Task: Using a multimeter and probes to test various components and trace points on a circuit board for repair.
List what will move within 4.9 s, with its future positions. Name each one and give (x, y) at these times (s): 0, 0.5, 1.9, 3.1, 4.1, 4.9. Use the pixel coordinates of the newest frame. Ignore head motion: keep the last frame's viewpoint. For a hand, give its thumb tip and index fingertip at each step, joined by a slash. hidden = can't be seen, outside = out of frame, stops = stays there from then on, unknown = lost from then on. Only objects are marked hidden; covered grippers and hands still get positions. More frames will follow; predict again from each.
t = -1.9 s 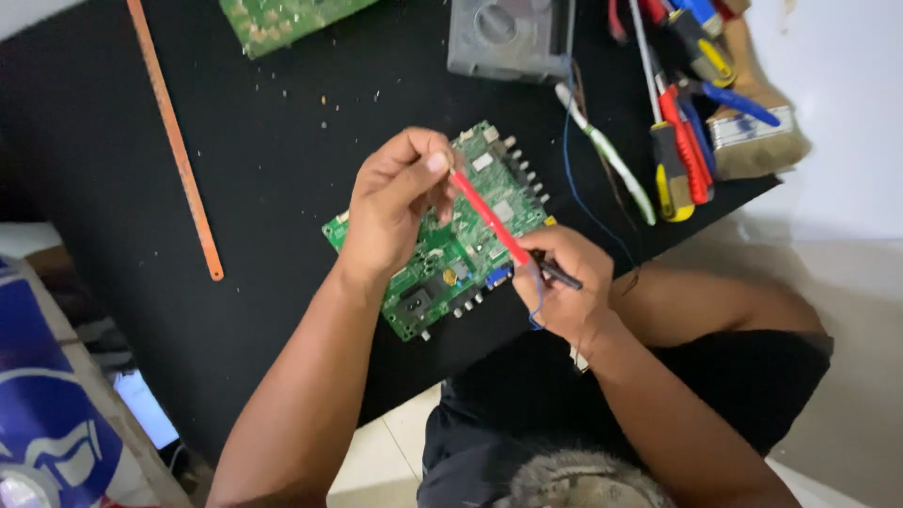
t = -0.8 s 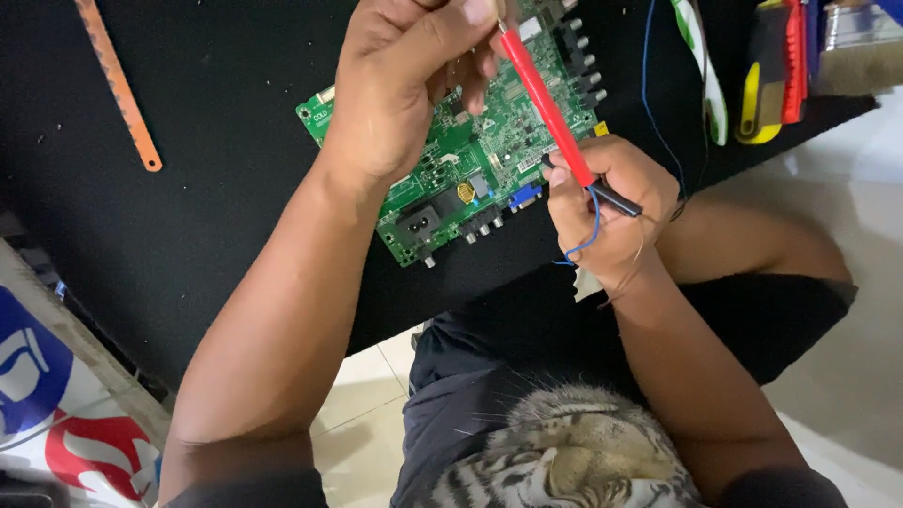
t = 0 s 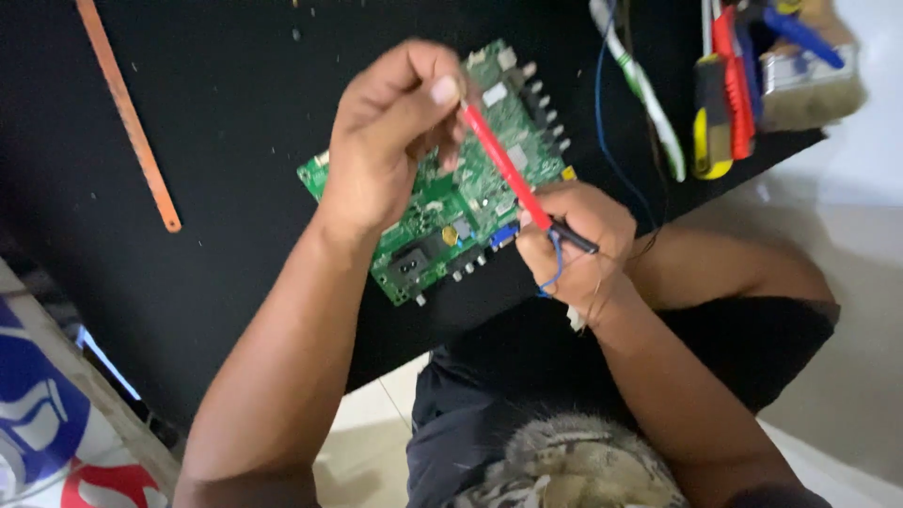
red multimeter probe: (505, 165) (501, 176) (507, 168) (499, 181) (500, 185) (496, 192)
left hand: (446, 87)/(457, 91) (446, 101)/(452, 103) (450, 93)/(464, 98) (446, 104)/(454, 108) (447, 107)/(459, 117) (442, 110)/(455, 119)

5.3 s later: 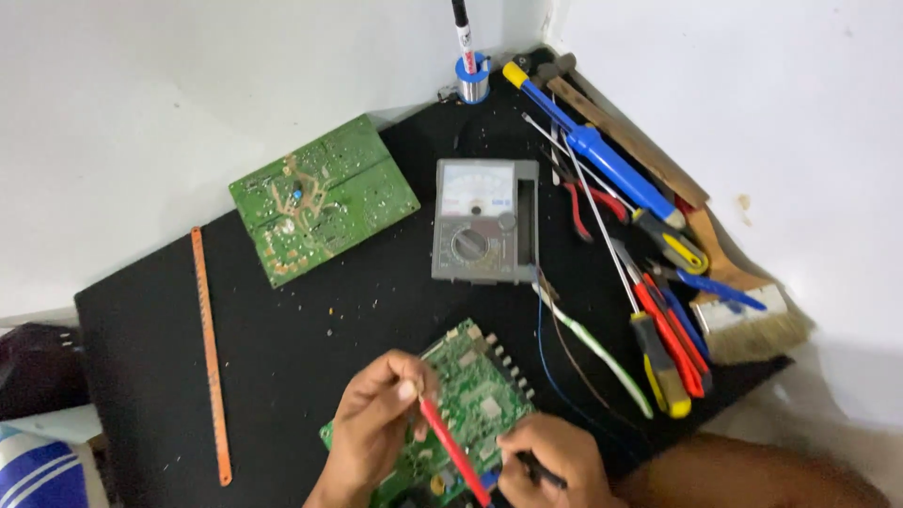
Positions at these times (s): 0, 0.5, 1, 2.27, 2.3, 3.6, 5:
red multimeter probe: (453, 449) (422, 418) (451, 455) (441, 467) (441, 468) (446, 456) (436, 457)
black multimeter probe: (538, 470) (549, 469) (561, 468) (561, 461) (564, 463) (574, 467) (542, 487)
left hand: (410, 382)/(418, 388) (401, 384)/(408, 383) (406, 399)/(413, 398) (381, 437)/(394, 440) (382, 438)/(394, 440) (388, 420)/(400, 422) (376, 418)/(390, 417)
right hand: (508, 465)/(508, 453) (507, 467)/(511, 474) (521, 457)/(521, 456) (529, 448)/(524, 448) (530, 448)/(524, 448) (540, 456)/(534, 452) (507, 470)/(511, 458)

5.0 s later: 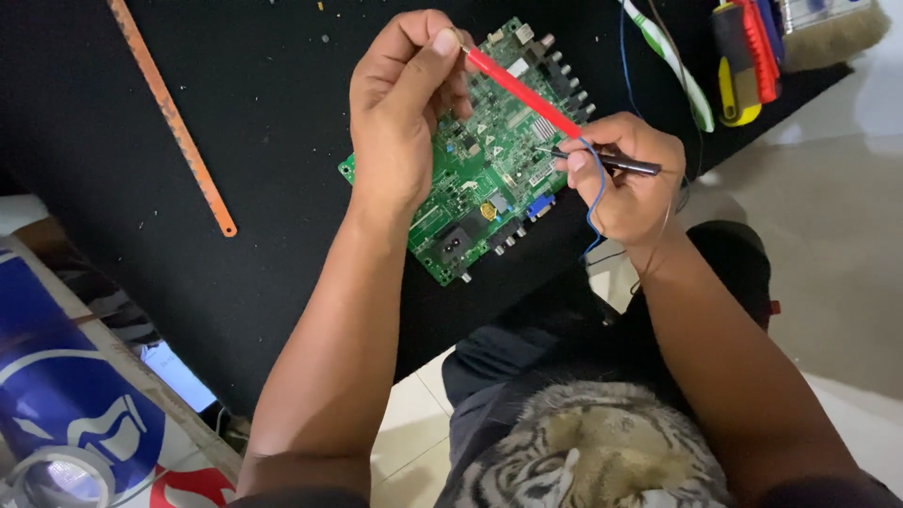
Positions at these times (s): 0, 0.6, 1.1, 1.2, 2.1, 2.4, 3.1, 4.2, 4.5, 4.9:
red multimeter probe: (522, 92) (518, 97) (508, 107) (509, 105) (514, 112) (518, 109) (520, 102) (522, 105) (519, 107) (511, 109)
black multimeter probe: (614, 162) (599, 178) (590, 179) (589, 176) (596, 175) (599, 174) (596, 166) (600, 149) stops
left hand: (440, 41)/(458, 43) (443, 49)/(454, 56) (438, 53)/(445, 55) (441, 51)/(443, 55) (449, 53)/(454, 59) (452, 51)/(457, 57) (444, 47)/(456, 50) (446, 49)/(460, 50) (444, 50)/(458, 51) (435, 47)/(452, 51)
right hand: (573, 153)/(575, 143) (558, 178)/(558, 168) (549, 182)/(548, 170) (546, 177)/(546, 168) (552, 172)/(551, 168) (555, 173)/(553, 170) (551, 172)/(555, 168) (559, 160)/(558, 156) stops

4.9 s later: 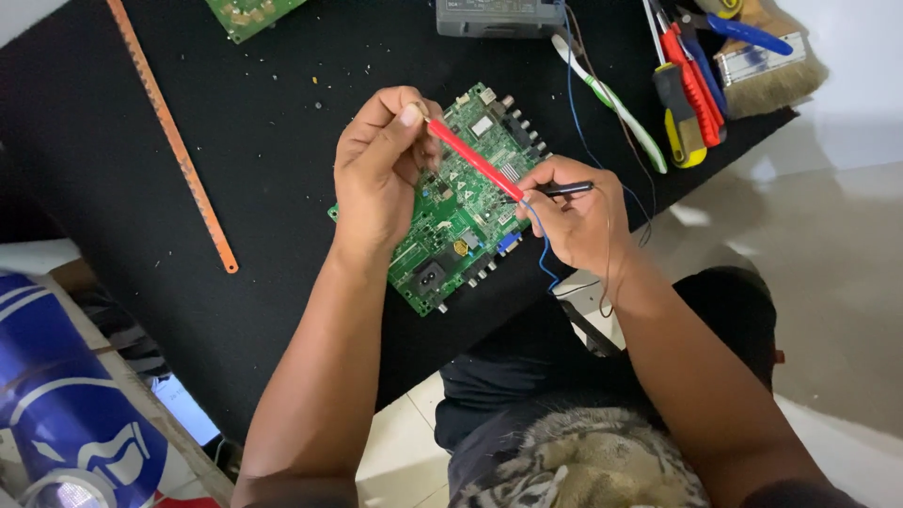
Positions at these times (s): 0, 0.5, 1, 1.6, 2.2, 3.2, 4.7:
red multimeter probe: (474, 158) (459, 159) (457, 159) (452, 149) (457, 148) (463, 145) (466, 145)
black multimeter probe: (559, 190) (556, 193) (556, 192) (584, 187) (577, 196) stops
left hand: (409, 111)/(423, 114) (396, 113)/(413, 113) (396, 111)/(407, 113) (387, 113)/(403, 115) (390, 116)/(407, 114) (391, 110)/(406, 115) (397, 109)/(414, 111)
right hand: (528, 198)/(521, 198) (528, 202)/(518, 202) (527, 200)/(520, 194) (551, 190)/(543, 181) (545, 195)/(541, 183) (540, 197)/(535, 186) (540, 190)/(539, 186)

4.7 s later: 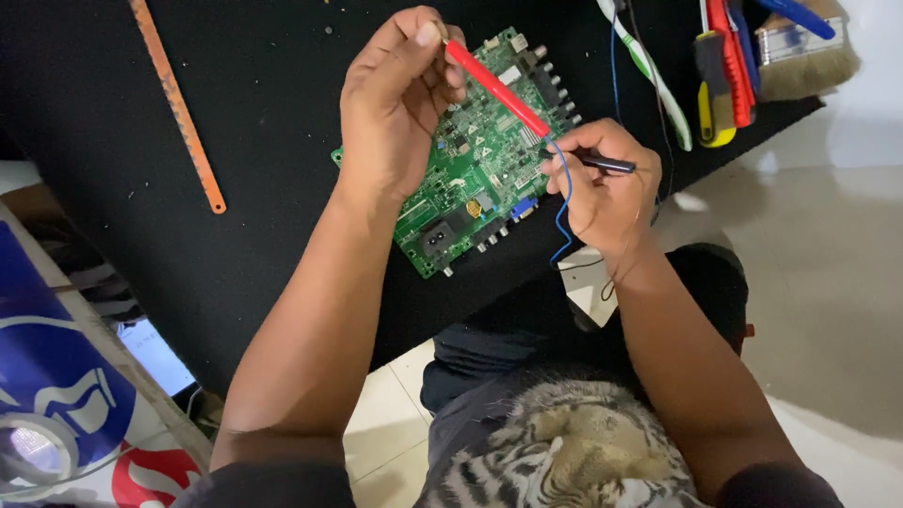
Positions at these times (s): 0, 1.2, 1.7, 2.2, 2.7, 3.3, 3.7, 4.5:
red multimeter probe: (495, 87) (489, 94) (486, 106) (482, 107) (475, 111) (480, 112) (481, 116) (476, 107)
black multimeter probe: (594, 161) (588, 167) (590, 173) (584, 173) (584, 175) (584, 177) (587, 179) (579, 171)
left hand: (423, 37)/(442, 42) (418, 43)/(433, 45) (421, 51)/(434, 53) (418, 51)/(431, 53) (414, 56)/(426, 61) (418, 52)/(431, 58) (420, 58)/(432, 63) (416, 54)/(428, 56)
right hand: (559, 153)/(559, 148) (556, 164)/(552, 159) (554, 169)/(543, 164) (550, 172)/(542, 167) (548, 174)/(541, 171) (551, 173)/(545, 167) (550, 177)/(546, 170) (548, 168)/(540, 161)

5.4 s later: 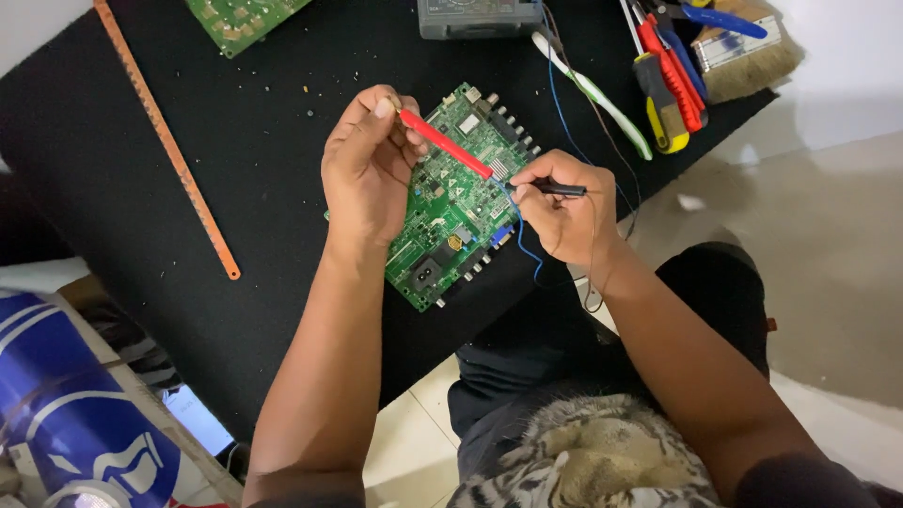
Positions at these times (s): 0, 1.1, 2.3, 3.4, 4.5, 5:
red multimeter probe: (444, 143) (442, 140) (441, 142) (444, 143) (439, 142) (433, 109)
black multimeter probe: (555, 189) (552, 188) (551, 188) (533, 215) (530, 216) (574, 171)
right hand: (522, 191)/(518, 189) (520, 189)/(514, 186) (520, 192)/(514, 185) (503, 207)/(505, 200) (502, 203)/(504, 201) (549, 159)/(547, 158)

